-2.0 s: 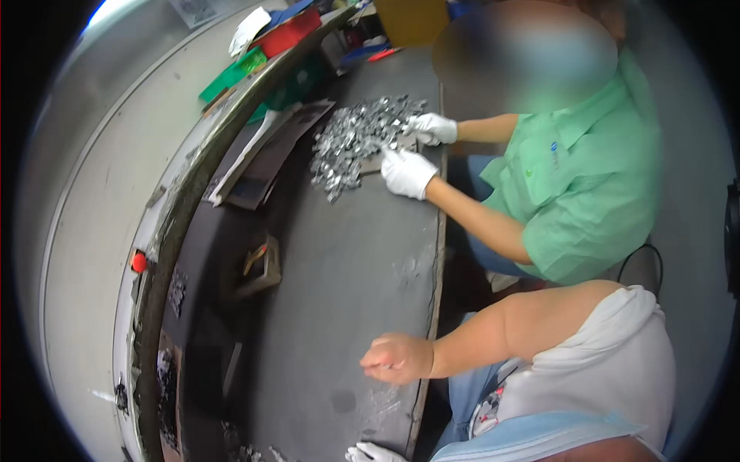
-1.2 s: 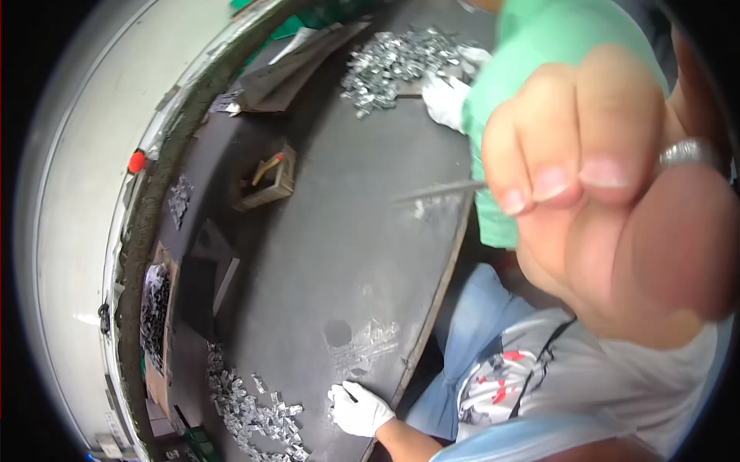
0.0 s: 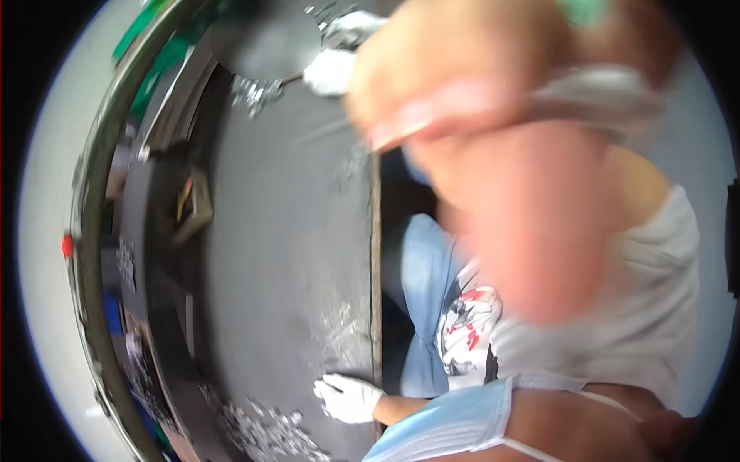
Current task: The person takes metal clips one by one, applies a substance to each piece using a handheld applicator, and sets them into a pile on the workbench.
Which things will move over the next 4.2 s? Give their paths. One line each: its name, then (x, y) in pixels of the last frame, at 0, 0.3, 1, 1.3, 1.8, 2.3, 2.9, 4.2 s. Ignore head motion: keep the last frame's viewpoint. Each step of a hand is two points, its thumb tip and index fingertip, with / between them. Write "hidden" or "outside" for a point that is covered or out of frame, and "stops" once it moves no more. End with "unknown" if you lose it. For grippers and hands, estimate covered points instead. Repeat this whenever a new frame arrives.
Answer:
hand file with taped handle: (555, 90) (312, 231) (326, 305) (347, 268) hidden hidden hidden (291, 257)
right hand: (490, 173)/(503, 123) (298, 273)/(286, 246) (316, 322)/(309, 311) (332, 303)/(318, 281) (302, 83)/(306, 72) (294, 95)/(303, 89) (300, 77)/(304, 72) (279, 275)/(276, 263)

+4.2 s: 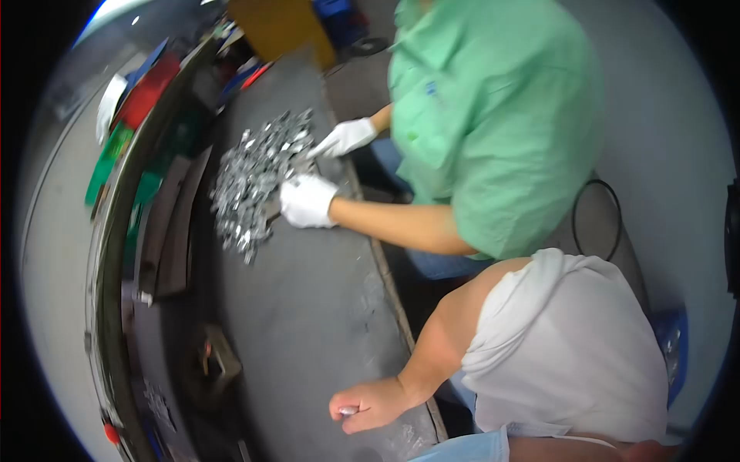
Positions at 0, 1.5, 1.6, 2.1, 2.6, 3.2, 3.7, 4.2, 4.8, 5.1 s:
hand file with taped handle: (348, 410) outside outside (415, 459) (409, 418) (407, 410) (406, 419) (377, 434) (385, 420) (406, 392)
left hand: (390, 461)/outside outside outside outside outside outside outside outside outside outside
right hand: (343, 430)/(335, 419) outside outside outside/(416, 461) (402, 436)/(394, 429) (400, 420)/(393, 410) (405, 432)/(394, 425) (365, 455)/(365, 442) (372, 441)/(384, 418) (390, 417)/(401, 397)

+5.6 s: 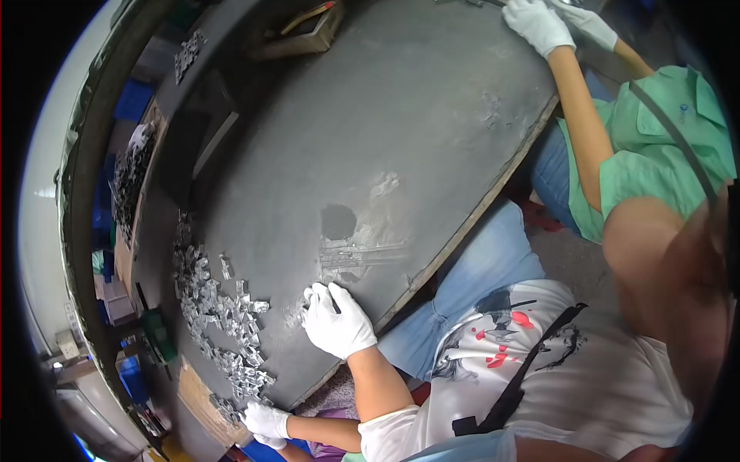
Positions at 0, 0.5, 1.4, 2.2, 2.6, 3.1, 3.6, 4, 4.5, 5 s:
hand file with taped handle: hidden hidden (501, 207) (424, 234) (438, 248) (454, 265) (504, 189) (482, 139) (422, 182) (444, 179)
small metal clip: hidden hidden hidden hidden hidden hidden (411, 126) (411, 126) (399, 183) (387, 241)
left hand: (331, 290)/(322, 289) (331, 288)/(319, 288) (334, 290)/(319, 290) (344, 281)/(335, 282) unknown
right hand: (604, 88)/(606, 75) (524, 32)/(527, 35) (469, 197)/(482, 178) (397, 249)/(397, 242) unknown

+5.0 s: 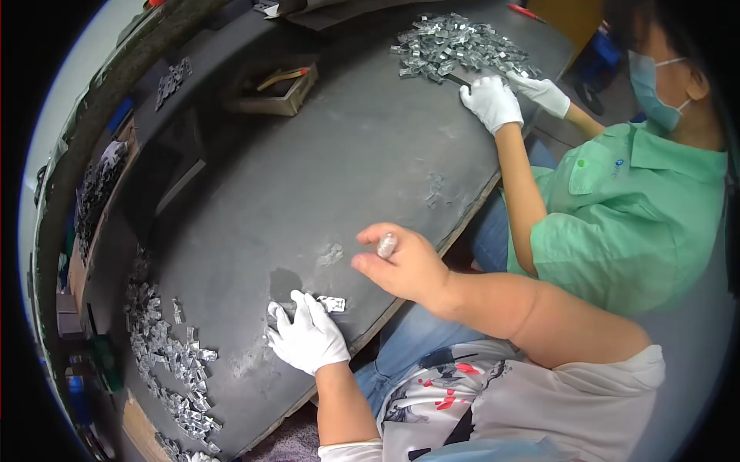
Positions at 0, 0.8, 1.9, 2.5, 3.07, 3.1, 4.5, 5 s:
hand file with taped handle: (382, 254) (325, 265) (322, 335) (358, 244) (380, 281) (387, 273) (401, 287) (355, 271)
left hand: (309, 302)/(293, 296) (314, 297)/(302, 292) (316, 297)/(304, 289) (314, 291)/(306, 290) (313, 293)/(301, 288) (312, 293)/(299, 289) (250, 342)/(227, 345) (297, 342)/(267, 344)
right hand: (352, 263)/(357, 243) (297, 280)/(294, 270) (303, 331)/(296, 319) (331, 232)/(335, 221) (352, 277)/(350, 267) (356, 273)/(355, 263) (375, 286)/(364, 270) (342, 268)/(333, 249)

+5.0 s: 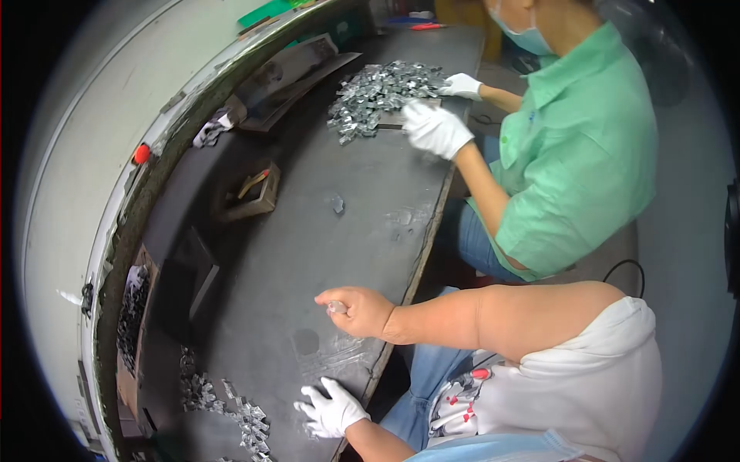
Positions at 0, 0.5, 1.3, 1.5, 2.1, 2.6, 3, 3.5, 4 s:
hand file with taped handle: (338, 308) (334, 201) (344, 303) (335, 307) (317, 367) (315, 311) (310, 322) (317, 350) (327, 291)
small metal clip: (338, 204) (334, 259) (332, 344) (334, 343) (332, 339) (330, 335) (330, 332) (331, 328) (332, 325)
left hand: (325, 383)/(303, 391) (323, 371)/(306, 376) (329, 351)/(316, 353) (329, 344)/(315, 345) (323, 346)/(322, 342) (330, 345)/(317, 343) (327, 341)/(317, 342) (320, 350)/(318, 345) (329, 342)/(318, 345)
right hand: (326, 308)/(318, 298) (328, 212)/(334, 199) (324, 317)/(323, 306) (322, 321)/(321, 309) (312, 358)/(303, 358) (308, 334)/(305, 327) (303, 328)/(300, 322) (314, 351)/(307, 344) (313, 307)/(308, 300)

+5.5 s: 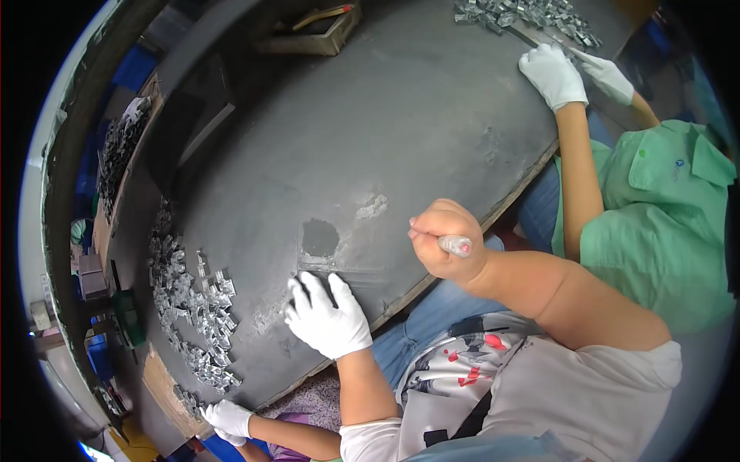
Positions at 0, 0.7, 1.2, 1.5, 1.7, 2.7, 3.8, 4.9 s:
hand file with taped handle: (449, 244) (432, 194) (458, 173) (405, 230) (362, 255) (348, 235) (342, 311) (345, 261)
small metal clip: hidden (493, 133) (433, 185) (379, 246) (350, 277) (354, 272) hidden hidden
left hand: (328, 281)/(301, 275) (329, 281)/(307, 276) (329, 281)/(310, 276) (330, 280)/(311, 274) (332, 283)/(316, 273) (343, 264)/(335, 265) (351, 265)/(337, 255) (342, 259)/(332, 260)
right hand: (416, 230)/(414, 224) (417, 185)/(419, 163) (435, 177)/(429, 173) (383, 242)/(374, 237) (347, 269)/(344, 252) (322, 270)/(315, 258) (329, 310)/(319, 294) (327, 267)/(326, 258)

